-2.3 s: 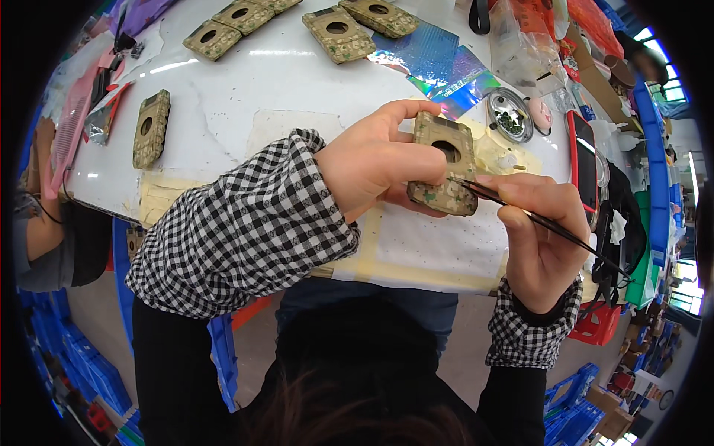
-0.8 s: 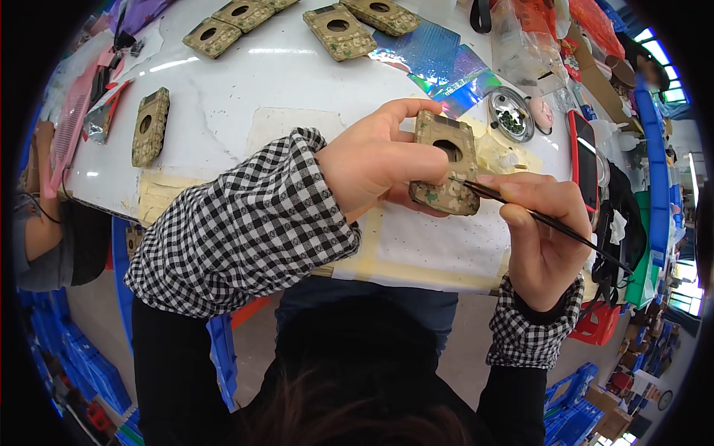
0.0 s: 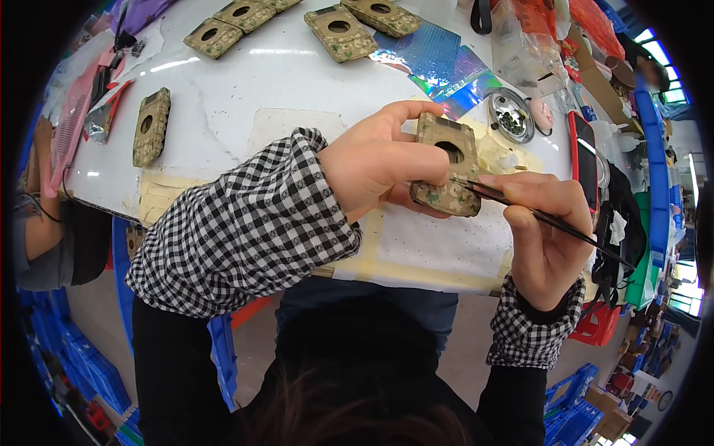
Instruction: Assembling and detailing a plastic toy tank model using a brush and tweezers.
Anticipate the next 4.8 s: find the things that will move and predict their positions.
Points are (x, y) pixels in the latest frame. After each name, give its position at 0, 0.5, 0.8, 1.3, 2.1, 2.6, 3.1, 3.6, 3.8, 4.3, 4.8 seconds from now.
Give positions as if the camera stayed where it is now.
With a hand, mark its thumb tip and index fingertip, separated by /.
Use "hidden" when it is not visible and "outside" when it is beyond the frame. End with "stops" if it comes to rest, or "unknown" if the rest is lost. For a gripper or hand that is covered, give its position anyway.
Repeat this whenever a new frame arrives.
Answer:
black tweezers: (543, 216) (543, 218) (547, 211) (565, 217) (587, 225) (545, 201) (579, 231) (547, 204) (545, 204) (544, 202) (586, 209)
thin wooden applicator stick: (521, 167) (521, 167) (521, 167) (521, 167) (521, 167) (521, 164) (532, 190) (492, 181) (491, 180) (489, 177) (535, 168)
left hand: (448, 172)/(443, 116) (446, 171)/(446, 117) (441, 164)/(447, 119) (440, 164)/(446, 117) (443, 155)/(445, 116) stops

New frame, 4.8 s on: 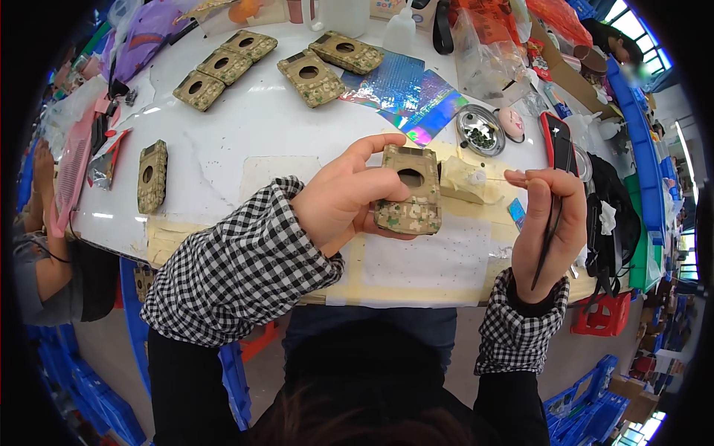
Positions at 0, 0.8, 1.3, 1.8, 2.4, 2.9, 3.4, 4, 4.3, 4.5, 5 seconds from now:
black tweezers: (554, 210) (549, 244) (536, 237) (537, 245) stops
left hand: (405, 187)/(405, 147) (394, 181)/(400, 139) stops
right hand: (528, 178)/(530, 180) (542, 238)/(543, 202) (517, 231)/(515, 230) (519, 238)/(515, 239) stops

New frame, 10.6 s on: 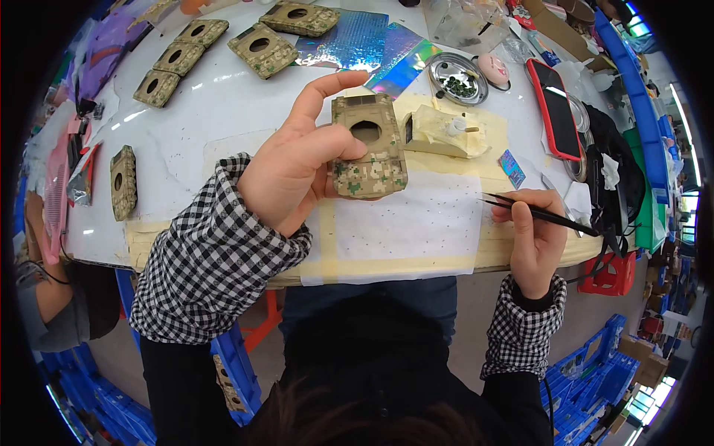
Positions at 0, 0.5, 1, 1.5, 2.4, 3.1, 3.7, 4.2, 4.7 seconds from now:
camouflage toy tank hull: (368, 146) (369, 148) (380, 166) (383, 172) (380, 166) stops
black tweezers: (541, 213) (544, 203) (509, 256) (449, 256) (492, 220) (512, 174) (506, 176) (506, 174) (519, 183)
left hand: (355, 145)/(362, 84) (355, 141)/(383, 126) (383, 158)/(392, 166) (393, 173)/(404, 175) (392, 176)/(397, 178) (394, 183)/(398, 183) (391, 185)/(393, 181) (390, 186)/(393, 180) (380, 166)/(398, 162)
right hand: (516, 202)/(514, 199) (529, 195)/(522, 192) (458, 239)/(495, 213) (413, 235)/(438, 218) (445, 233)/(467, 195) (495, 165)/(481, 154) (480, 170)/(473, 159) (479, 166)/(472, 158) (508, 174)/(494, 163)

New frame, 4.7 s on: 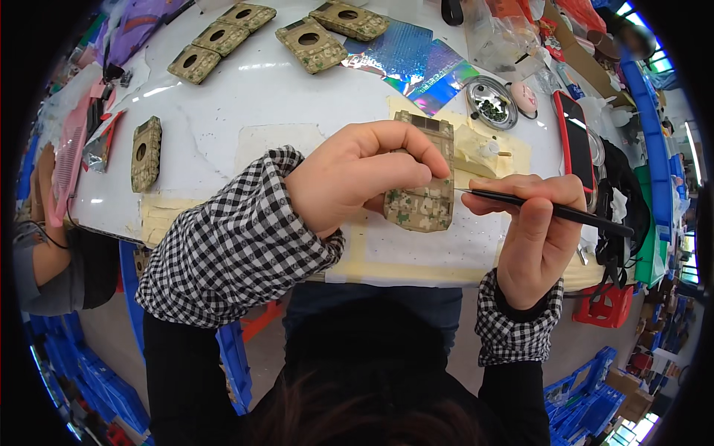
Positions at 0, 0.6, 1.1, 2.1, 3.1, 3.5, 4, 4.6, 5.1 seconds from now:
black tweezers: (544, 207) (529, 218) (525, 222) (522, 226) (524, 224) (524, 220) (524, 223) (522, 224) (567, 219)
right hand: (538, 199)/(524, 187) (503, 212)/(502, 196) (491, 215)/(494, 196) (483, 223)/(494, 198) (492, 218)/(495, 196) (496, 217)/(499, 193) (487, 219)/(494, 195) (485, 222)/(494, 197) (545, 202)/(541, 182)

